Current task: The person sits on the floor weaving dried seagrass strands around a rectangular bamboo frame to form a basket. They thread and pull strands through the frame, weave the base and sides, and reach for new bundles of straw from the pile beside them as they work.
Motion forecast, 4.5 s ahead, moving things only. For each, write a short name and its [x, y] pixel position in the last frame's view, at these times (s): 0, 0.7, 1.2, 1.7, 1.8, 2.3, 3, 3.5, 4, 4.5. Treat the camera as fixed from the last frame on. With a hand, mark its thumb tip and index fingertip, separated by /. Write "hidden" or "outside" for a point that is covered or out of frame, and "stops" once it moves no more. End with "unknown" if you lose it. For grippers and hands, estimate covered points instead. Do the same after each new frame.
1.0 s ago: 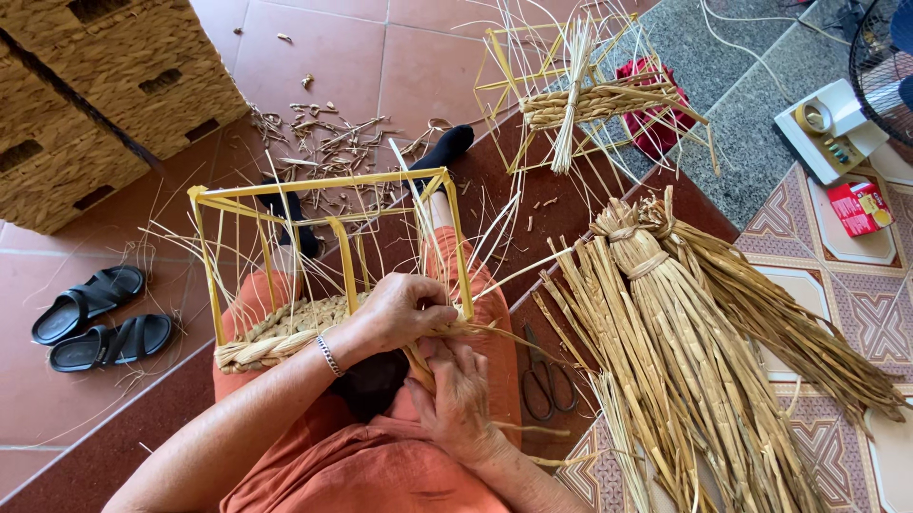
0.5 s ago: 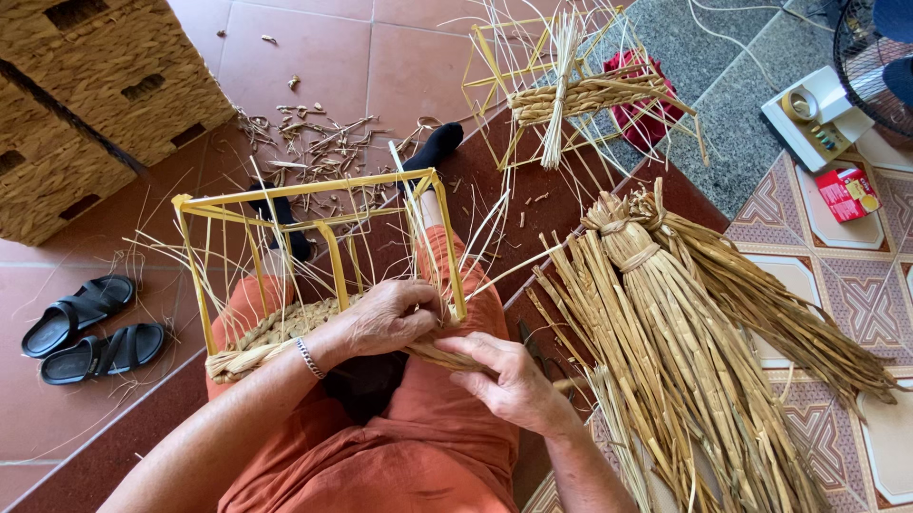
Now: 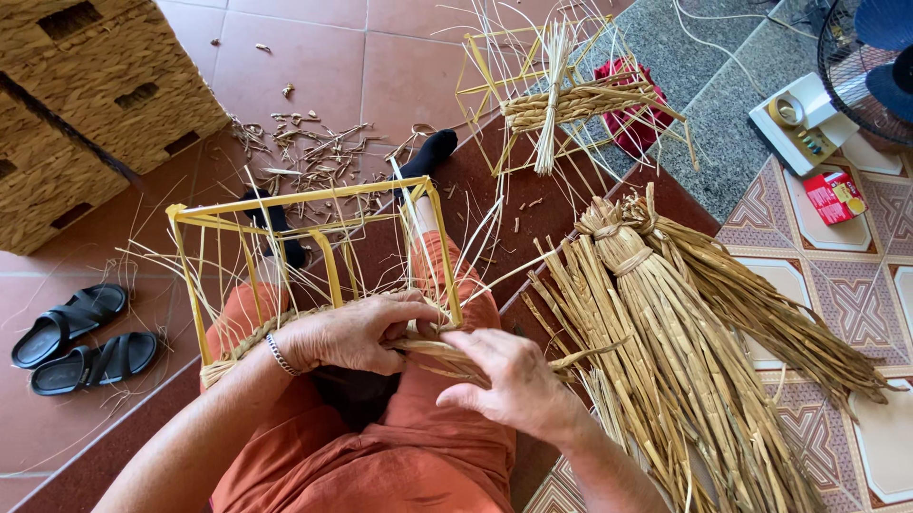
long dried seagrass strands: [454, 356] [482, 323] [466, 326] [478, 323] [478, 322] [480, 324] [478, 313] [471, 331] [444, 350] [453, 345]
left hand: [395, 369]/[443, 321] [419, 371]/[434, 331] [429, 340]/[432, 330] [425, 327]/[422, 293] [423, 337]/[443, 321] [424, 343]/[434, 316] [425, 339]/[424, 327] [422, 340]/[426, 328] [426, 307]/[419, 304] [424, 303]/[420, 308]
right hand: [451, 386]/[448, 335] [446, 311]/[443, 291] [450, 322]/[462, 326] [459, 299]/[448, 321] [456, 296]/[447, 321] [454, 297]/[449, 317] [474, 327]/[465, 289] [435, 322]/[450, 318] [439, 344]/[455, 351] [429, 375]/[454, 363]

